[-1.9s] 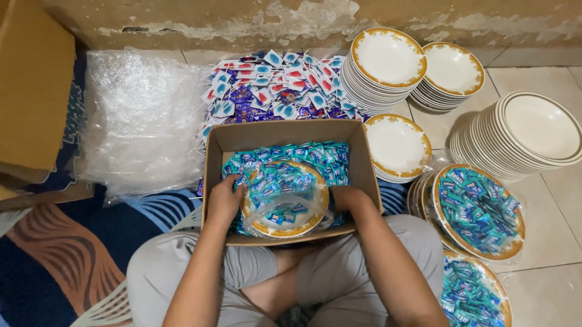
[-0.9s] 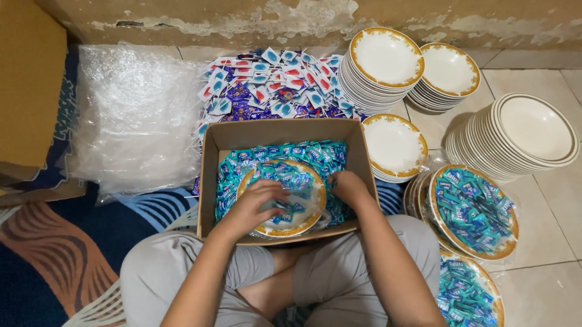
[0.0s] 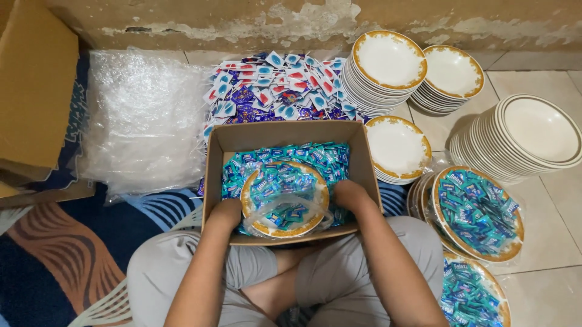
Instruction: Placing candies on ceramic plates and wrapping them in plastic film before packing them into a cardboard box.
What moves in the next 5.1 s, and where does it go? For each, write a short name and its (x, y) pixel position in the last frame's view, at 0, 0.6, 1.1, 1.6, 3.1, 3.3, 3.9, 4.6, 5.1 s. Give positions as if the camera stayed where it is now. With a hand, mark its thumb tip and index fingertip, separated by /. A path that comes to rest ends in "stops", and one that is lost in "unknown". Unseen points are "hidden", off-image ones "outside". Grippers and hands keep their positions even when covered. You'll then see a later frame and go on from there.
left hand: (235, 211)/(236, 212) (237, 212)/(235, 212) (237, 217)/(236, 216) (237, 220)/(236, 217) (283, 207)/(292, 192) (246, 186)/(251, 173) (247, 221)/(250, 203) (239, 192)/(242, 185) (249, 191)/(241, 177)
right hand: (339, 199)/(338, 199) (307, 197)/(299, 176) (305, 182)/(299, 179) (337, 206)/(332, 194) (339, 188)/(336, 180) (339, 188)/(335, 181) (345, 193)/(340, 188) (332, 181)/(330, 174) (320, 187)/(320, 181)

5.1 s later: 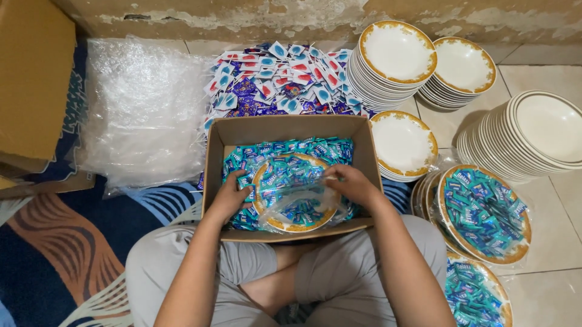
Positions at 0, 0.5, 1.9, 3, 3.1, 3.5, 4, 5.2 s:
left hand: (251, 187)/(243, 172) (245, 187)/(240, 174) (254, 187)/(251, 180) (290, 217)/(293, 203) (279, 201)/(283, 188) (238, 197)/(238, 193) (241, 215)/(242, 205) (234, 197)/(233, 198)
right hand: (323, 184)/(323, 177) (326, 184)/(330, 182) (339, 198)/(332, 184) (347, 188)/(342, 184) (347, 188)/(343, 183) (345, 187)/(341, 182) (346, 186)/(341, 182) (325, 185)/(318, 178)

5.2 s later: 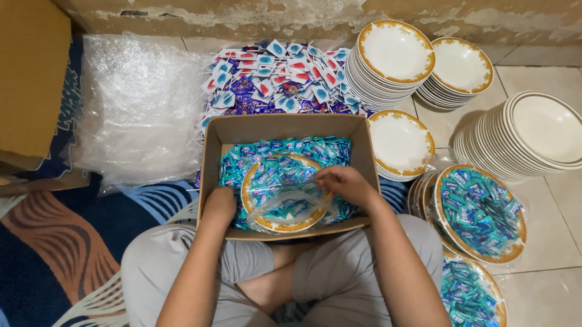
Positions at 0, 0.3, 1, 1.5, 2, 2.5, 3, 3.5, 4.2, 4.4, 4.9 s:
teal wrapped candy: hidden hidden hidden hidden hidden (345, 179) (342, 179) (336, 175) (308, 196) hidden hidden
left hand: (231, 195)/(230, 196) (232, 192)/(229, 192) (237, 186)/(238, 179) (285, 218)/(290, 210) (236, 192)/(239, 186) (228, 203)/(234, 205) (228, 205)/(231, 207) (225, 196)/(227, 194) (235, 174)/(236, 169) stops
right hand: (322, 184)/(315, 177) (339, 209)/(335, 193) (341, 193)/(340, 190) (343, 191)/(338, 187) (345, 190)/(339, 186) (345, 186)/(340, 181) (345, 182)/(340, 178) (342, 177)/(335, 172) (314, 200)/(302, 195) (301, 236)/(291, 224) (273, 238)/(278, 217)

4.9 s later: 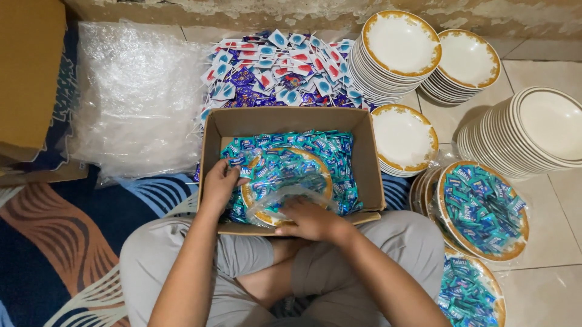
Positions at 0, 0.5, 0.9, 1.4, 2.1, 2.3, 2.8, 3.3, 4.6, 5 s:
teal wrapped candy: (246, 172) (246, 171) (244, 173) (279, 201) hidden hidden hidden hidden hidden hidden
left hand: (237, 168)/(239, 163) (236, 168)/(237, 163) (235, 168)/(237, 164) (272, 209)/(278, 200) (238, 190)/(244, 180) (236, 204)/(239, 197) (224, 191)/(228, 193) (234, 188)/(230, 189) (236, 190)/(235, 189) (236, 190)/(235, 189)
right hand: (274, 232)/(279, 212) (343, 195)/(338, 183) (340, 195)/(340, 194) (343, 197)/(342, 194) (345, 193)/(342, 189) (345, 191)/(342, 188) (346, 183)/(344, 178) (322, 193)/(319, 185) (337, 219)/(340, 205) (344, 211)/(345, 200)

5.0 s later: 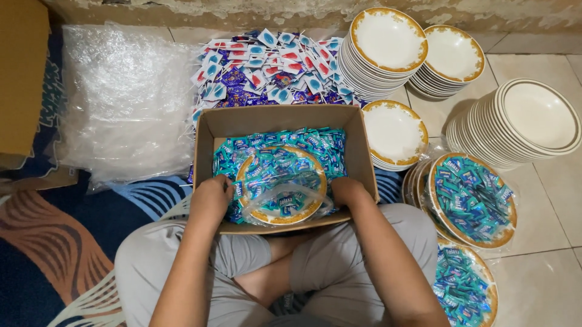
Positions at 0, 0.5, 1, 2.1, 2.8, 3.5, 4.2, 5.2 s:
teal wrapped candy: (236, 183) (234, 182) (273, 192) hidden hidden hidden hidden hidden
left hand: (230, 189)/(229, 188) (230, 188)/(230, 186) (267, 201)/(270, 194) (224, 197)/(228, 197) (222, 198)/(227, 196) (224, 184)/(228, 180) (227, 183)/(231, 178) (248, 184)/(256, 175)
right hand: (338, 207)/(339, 196) (335, 196)/(334, 191) (338, 195)/(338, 192) (342, 180)/(344, 176) (340, 174)/(340, 170) (290, 209)/(285, 202) (336, 191)/(329, 182) (337, 191)/(334, 186)

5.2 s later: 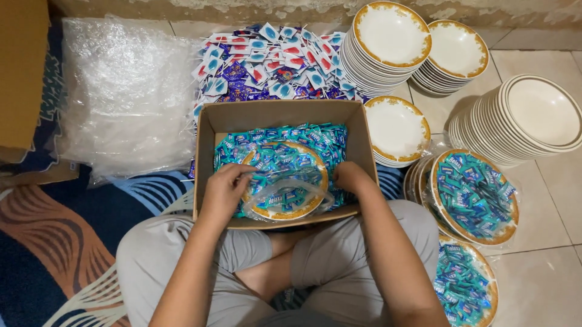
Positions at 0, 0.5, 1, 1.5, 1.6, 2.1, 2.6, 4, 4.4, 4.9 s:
left hand: (249, 179)/(256, 170) (293, 202)/(303, 197) (231, 191)/(230, 182) (226, 189)/(225, 188) (227, 187)/(227, 184) (222, 185)/(227, 183) (227, 185)/(230, 179) (228, 179)/(232, 173) (228, 179)/(231, 173) (281, 196)/(288, 191)
right hand: (338, 187)/(335, 182) (337, 184)/(334, 181) (339, 176)/(338, 173) (338, 171)/(339, 169) (339, 171)/(340, 170) (342, 166)/(341, 165) (317, 185)/(312, 179) (333, 181)/(335, 182) (339, 178)/(340, 181) (341, 177)/(341, 178)

